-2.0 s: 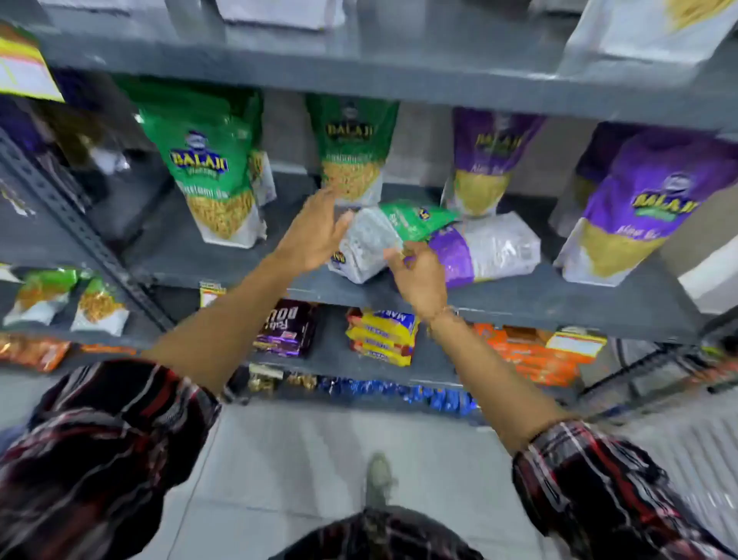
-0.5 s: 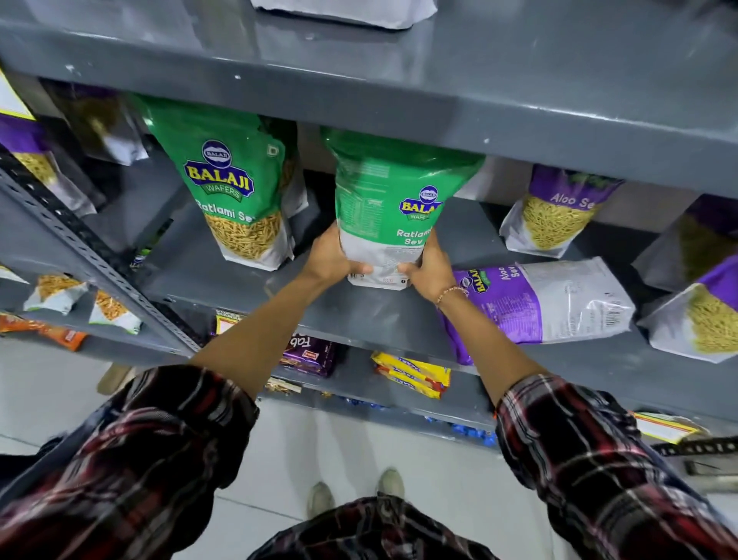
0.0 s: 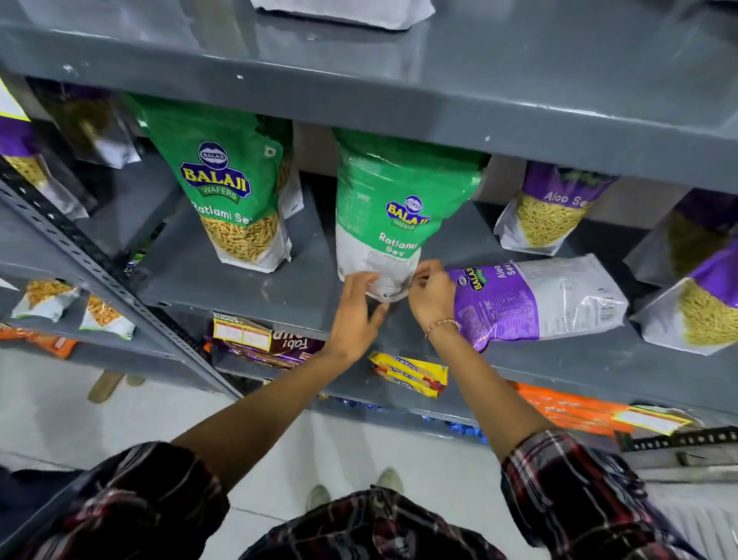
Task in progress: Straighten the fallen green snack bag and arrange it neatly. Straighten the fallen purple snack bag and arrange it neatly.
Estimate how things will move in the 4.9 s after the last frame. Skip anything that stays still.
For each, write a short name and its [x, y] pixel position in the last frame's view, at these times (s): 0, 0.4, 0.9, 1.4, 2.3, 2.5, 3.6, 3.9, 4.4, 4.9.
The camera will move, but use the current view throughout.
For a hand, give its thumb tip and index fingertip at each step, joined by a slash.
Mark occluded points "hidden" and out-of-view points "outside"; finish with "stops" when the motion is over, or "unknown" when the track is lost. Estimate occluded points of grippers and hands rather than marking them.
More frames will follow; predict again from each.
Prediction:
green Balaji Ratlami Sev bag: [390, 214] [374, 220] [380, 212] stops
purple Balaji Aloo Sev bag: [533, 300] [533, 300] [533, 300] [533, 300] [521, 309] [529, 286] [588, 244] [589, 248] [575, 238] [583, 243]
left hand: [385, 302]/[376, 279] [364, 288]/[346, 267] [343, 265]/[348, 242] [330, 271]/[332, 263] [540, 341]/[535, 346] [541, 325]/[535, 324] [573, 335]/[570, 313] [572, 324]/[530, 291] [509, 274]/[511, 258] [536, 312]/[516, 257]
right hand: [417, 286]/[414, 276] [409, 292]/[390, 283] [396, 276]/[417, 248] [410, 276]/[431, 246] [571, 306]/[574, 290] [593, 309]/[584, 295] [571, 327]/[583, 299] [559, 353]/[542, 326] [566, 322]/[590, 276] [555, 319]/[570, 287]

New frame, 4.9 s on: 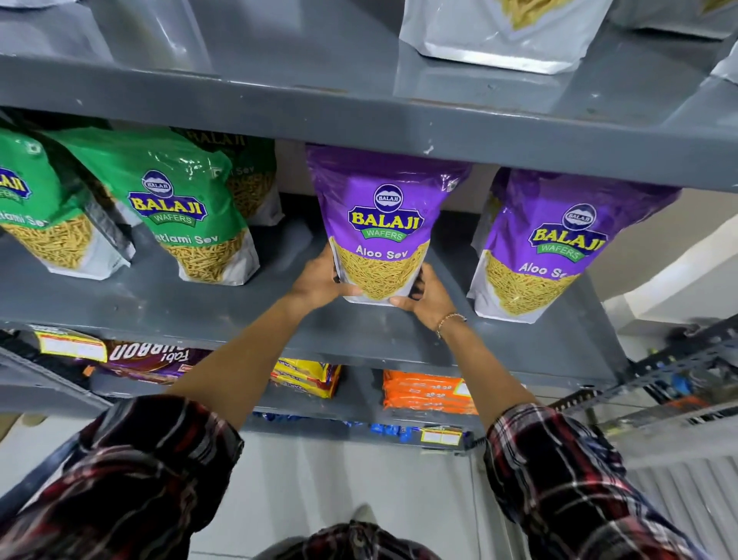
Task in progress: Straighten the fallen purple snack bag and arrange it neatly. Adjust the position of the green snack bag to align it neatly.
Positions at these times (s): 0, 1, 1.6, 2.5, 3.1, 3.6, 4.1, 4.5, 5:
green Balaji Ratlami Sev bag: [176, 204] [176, 204] [176, 204] [176, 204] [176, 204] [176, 204] [183, 213] [165, 251] [135, 265]
purple Balaji Aloo Sev bag: [383, 223] [373, 276] stops
purple Balaji Aloo Sev bag: [556, 242] [556, 242] [548, 237] [584, 297] [483, 332] stops
left hand: [364, 295]/[350, 245] [345, 347]/[311, 308] [500, 305]/[471, 252] [517, 356]/[493, 316] [405, 373]/[402, 384] [182, 287]/[148, 267] [190, 274]/[179, 250] [182, 312]/[174, 283] [166, 332]/[160, 297]
right hand: [388, 301]/[405, 270] [409, 356]/[435, 316] [533, 317]/[558, 275] [556, 369]/[566, 330] [418, 389]/[427, 396] [230, 292]/[247, 270] [222, 276]/[251, 258] [222, 316]/[250, 294] [224, 325]/[258, 304]

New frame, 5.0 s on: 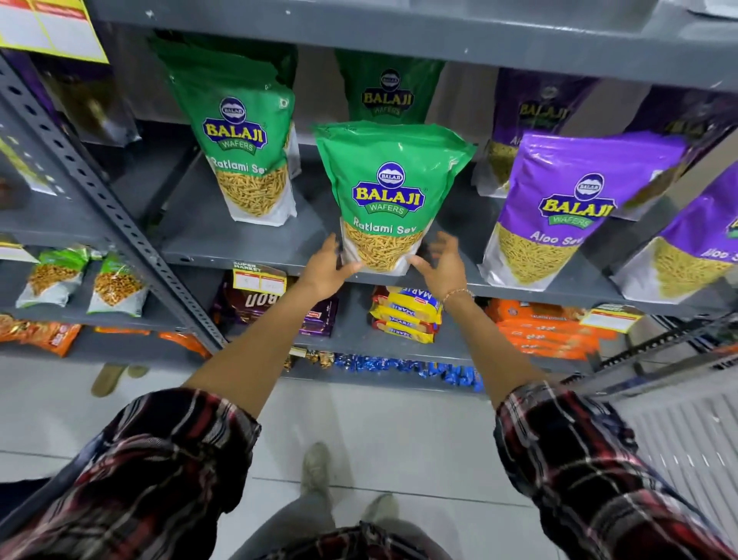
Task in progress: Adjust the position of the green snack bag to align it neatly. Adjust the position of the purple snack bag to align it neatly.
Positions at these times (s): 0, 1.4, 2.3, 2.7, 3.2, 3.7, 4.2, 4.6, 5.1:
green Balaji Ratlami Sev bag: [389, 196] [349, 193] [349, 193] [349, 193] [349, 193] [382, 196] stops
green Balaji Ratlami Sev bag: [239, 136] [238, 172] [231, 169] [225, 170] [224, 178] stops
left hand: [360, 264]/[342, 238] [228, 244]/[211, 215] [242, 255]/[224, 229] [242, 254]/[226, 225] [255, 261]/[241, 263] [376, 270]/[353, 243] [375, 269]/[352, 241] [370, 271]/[339, 239] [524, 292]/[482, 238]
right hand: [413, 257]/[433, 242] [265, 243]/[279, 231] [247, 115]/[252, 90] [179, 81]/[180, 75] [309, 105]/[317, 90] [365, 127]/[373, 124] [411, 151]/[417, 115] [422, 136]/[438, 123] [601, 163]/[604, 129]

